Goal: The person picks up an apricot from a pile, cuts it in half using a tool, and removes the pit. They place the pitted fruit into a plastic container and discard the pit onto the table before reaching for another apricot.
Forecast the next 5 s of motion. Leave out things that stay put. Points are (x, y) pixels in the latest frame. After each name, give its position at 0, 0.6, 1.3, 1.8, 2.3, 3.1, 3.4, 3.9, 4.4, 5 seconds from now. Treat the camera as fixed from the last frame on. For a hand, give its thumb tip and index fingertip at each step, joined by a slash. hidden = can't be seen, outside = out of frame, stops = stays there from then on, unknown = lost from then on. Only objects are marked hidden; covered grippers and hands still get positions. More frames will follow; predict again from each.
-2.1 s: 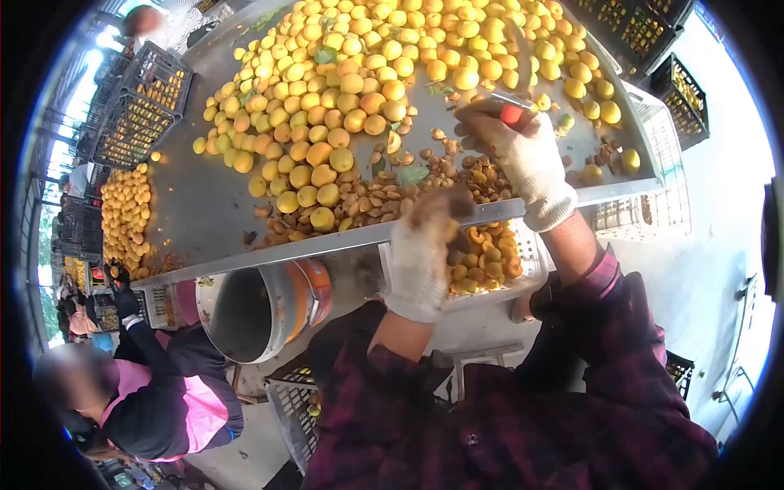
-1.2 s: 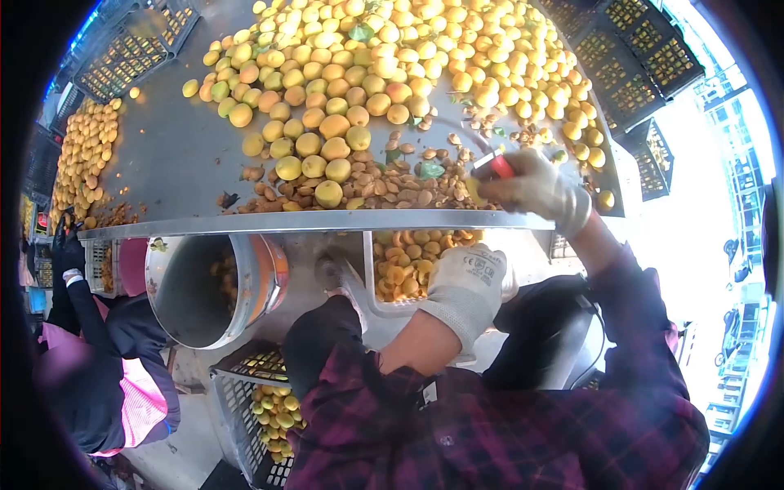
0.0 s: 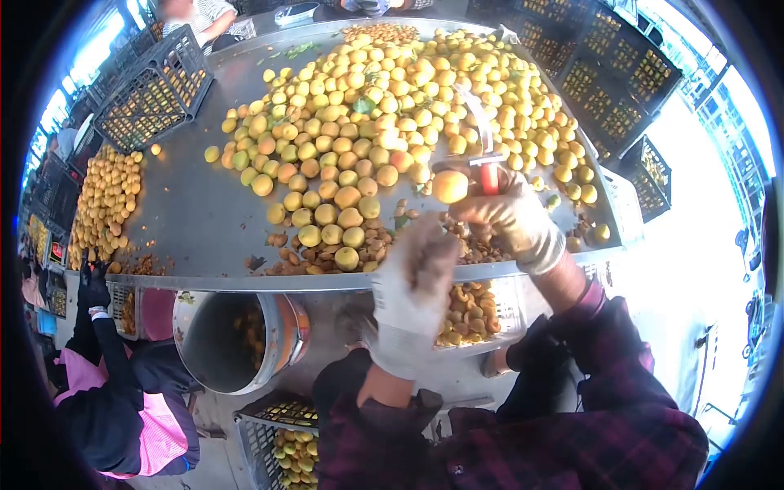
red-handled curved pitting knife: (486, 159) (492, 205) (482, 240) (483, 263) (487, 269) (449, 264) (440, 258) (445, 257) (480, 222) (502, 212)
orange-yellow apricot: (450, 186) (453, 238) (429, 244) (433, 250) (444, 258) (438, 249) (436, 245) (429, 243) (461, 252) (465, 253)
left hand: (453, 248)/(436, 219) (468, 258)/(449, 219) (448, 256)/(419, 210) (442, 269)/(428, 205) (445, 273)/(444, 214) (447, 251)/(424, 228) (439, 243)/(412, 223) (422, 238)/(403, 224) (454, 257)/(441, 222) (450, 255)/(459, 234)
right hand: (452, 209)/(443, 179) (471, 232)/(459, 237) (489, 247)/(480, 245) (492, 276)/(494, 260) (499, 289)/(499, 268) (449, 286)/(455, 288) (445, 283)/(444, 275) (460, 262)/(431, 297) (469, 271)/(460, 239) (490, 240)/(470, 237)

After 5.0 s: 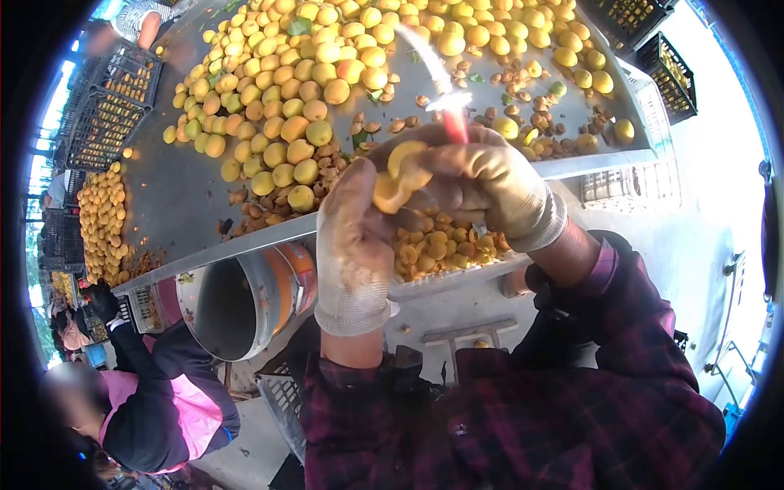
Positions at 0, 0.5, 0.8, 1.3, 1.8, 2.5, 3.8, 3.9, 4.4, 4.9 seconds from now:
red-handled curved pitting knife: (450, 104) (516, 93) (544, 105) (532, 129) (495, 114) (450, 127) (384, 39) (388, 30) (410, 134) (432, 160)
orange-yellow apricot: (401, 175) (390, 176) (386, 167) (379, 164) (378, 175) (381, 175) hidden hidden hidden hidden
orange-yellow apricot: hidden hidden hidden hidden hidden hidden hidden hidden (361, 160) (367, 191)
left hand: (372, 184)/(393, 148) (376, 173)/(382, 150) (380, 165)/(375, 142) (374, 162)/(365, 142) (368, 168)/(359, 157) (350, 157)/(362, 155) (453, 207)/(445, 179) (448, 201)/(437, 168) (388, 176)/(354, 126) (383, 217)/(362, 159)
right hand: (434, 149)/(408, 150) (504, 75)/(450, 108) (508, 76)/(463, 92) (449, 122)/(437, 121) (445, 109)/(425, 121) (453, 97)/(434, 115) (371, 61)/(389, 56) (373, 58)/(388, 46) (377, 185)/(389, 147) (415, 186)/(413, 176)

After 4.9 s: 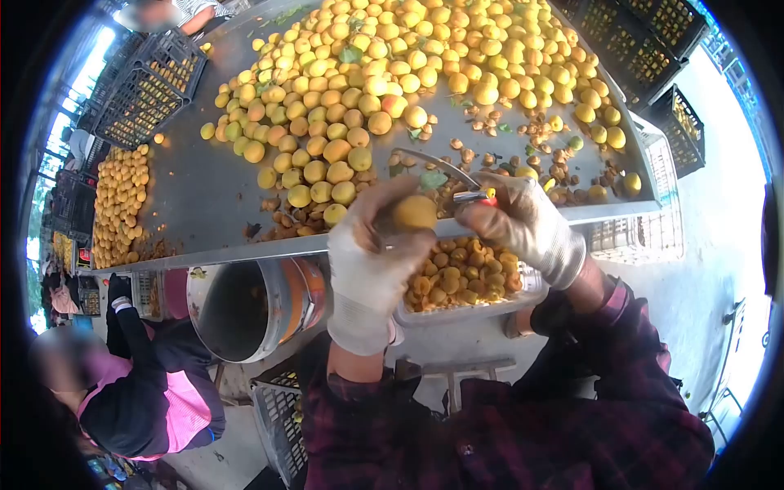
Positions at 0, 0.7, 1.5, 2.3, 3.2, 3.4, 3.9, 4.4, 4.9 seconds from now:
red-handled curved pitting knife: (473, 195) (493, 142) (485, 194) (477, 258) (464, 223) (463, 214) (439, 223) (486, 199) (492, 159)
orange-yellow apricot: (414, 214) (397, 195) (417, 212) (430, 258) (438, 207) (438, 194) (435, 206) (406, 189) (457, 206)
left hand: (426, 238)/(413, 186) (419, 216)/(383, 159) (423, 236)/(398, 155) (427, 273)/(432, 209) (440, 221)/(423, 176) (441, 200)/(432, 170) (431, 188)/(433, 177) (380, 189)/(397, 173) (467, 228)/(456, 169)
right hand: (459, 214)/(453, 207) (500, 160)/(474, 158) (478, 216)/(478, 204) (493, 278)/(497, 250) (452, 245)/(455, 246) (455, 236)/(452, 206) (430, 244)/(429, 237) (469, 202)/(465, 233) (472, 181)/(464, 194)

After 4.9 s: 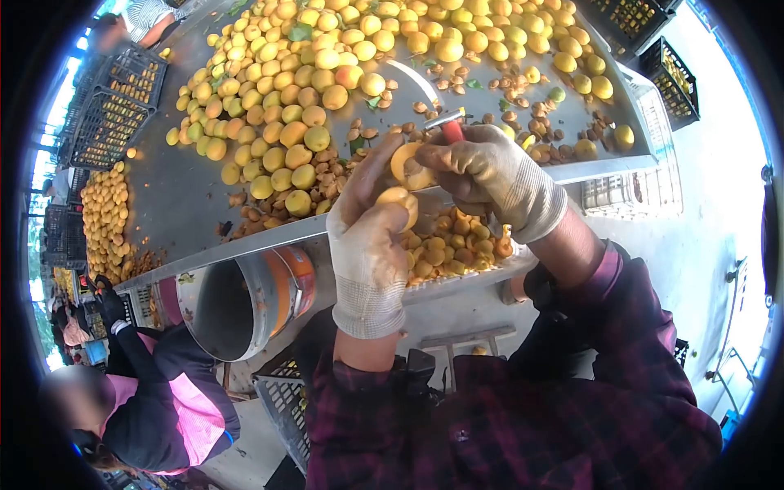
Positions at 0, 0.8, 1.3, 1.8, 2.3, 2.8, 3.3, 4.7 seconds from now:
red-handled curved pitting knife: (445, 120) (538, 110) (534, 117) (479, 135) (525, 87) (373, 61) (368, 99) (422, 191)
orange-yellow apricot: (405, 181) (395, 168) (387, 171) (405, 184) (432, 200) hidden hidden hidden
pale yellow apricot: (372, 83) (372, 83) (372, 83) (372, 83) (372, 83) (366, 84) (336, 140) (358, 182)
left hand: (418, 207)/(396, 139) (413, 187)/(380, 142) (422, 189)/(374, 144) (428, 199)/(393, 163) (447, 220)/(432, 171) (443, 216)/(425, 173) (332, 185)/(306, 154) (376, 199)/(344, 161)
right hand: (421, 150)/(418, 165) (580, 67)/(472, 69) (468, 108)/(456, 111) (453, 106)/(433, 130) (487, 59)/(473, 68) (356, 80)/(380, 72) (335, 166)/(325, 132) (427, 215)/(428, 182)

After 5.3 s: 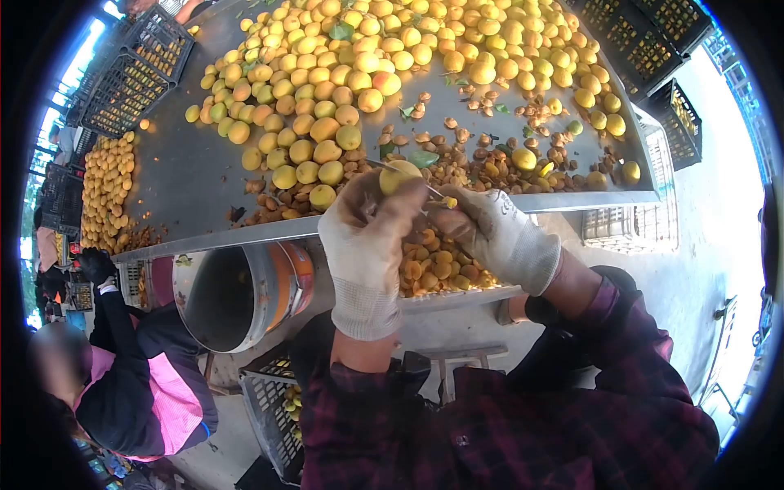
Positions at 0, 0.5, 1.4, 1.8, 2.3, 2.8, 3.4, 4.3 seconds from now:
red-handled curved pitting knife: (437, 198) (441, 195) (448, 194) (448, 210) (492, 216) (473, 169) (512, 187) (565, 162)
pale yellow apricot: (399, 179) (422, 177) (433, 182) (435, 200) (401, 193) (410, 196) (418, 199) (435, 188)
left hand: (405, 177)/(396, 171) (418, 171)/(419, 190) (420, 166)/(424, 170) (420, 181)/(429, 189) (394, 182)/(408, 165) (467, 238)/(459, 167) (425, 211)/(420, 175) (450, 204)/(422, 164)
right hand: (436, 217)/(441, 212) (437, 218)/(434, 204) (445, 222)/(446, 204) (447, 230)/(437, 229) (483, 239)/(488, 245) (466, 218)/(448, 212) (482, 208)/(485, 203) (532, 126)/(487, 155)

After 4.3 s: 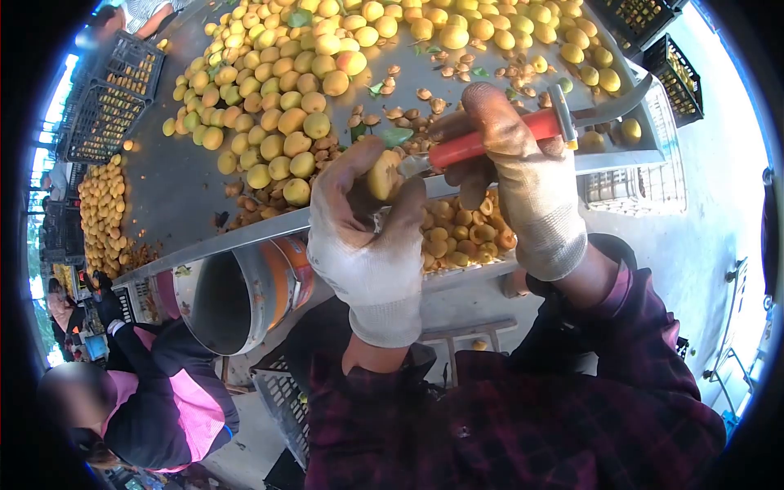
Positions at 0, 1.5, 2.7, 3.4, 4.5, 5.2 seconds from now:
red-handled curved pitting knife: (541, 125) (442, 145) (423, 195) (424, 153) (308, 66) (426, 76)
orange apricot: (334, 82) (334, 82) (334, 82) (334, 82) (289, 106) (297, 110)
left hand: (412, 188)/(371, 149) (382, 167)/(383, 164) (361, 175)/(374, 173) (384, 187)/(398, 183) (318, 198)/(256, 157) (327, 134)/(282, 81)
right hand: (487, 85)/(447, 127) (412, 154)/(405, 140) (416, 200)/(405, 171) (404, 188)/(407, 177) (294, 106)/(312, 100) (420, 95)/(411, 91)

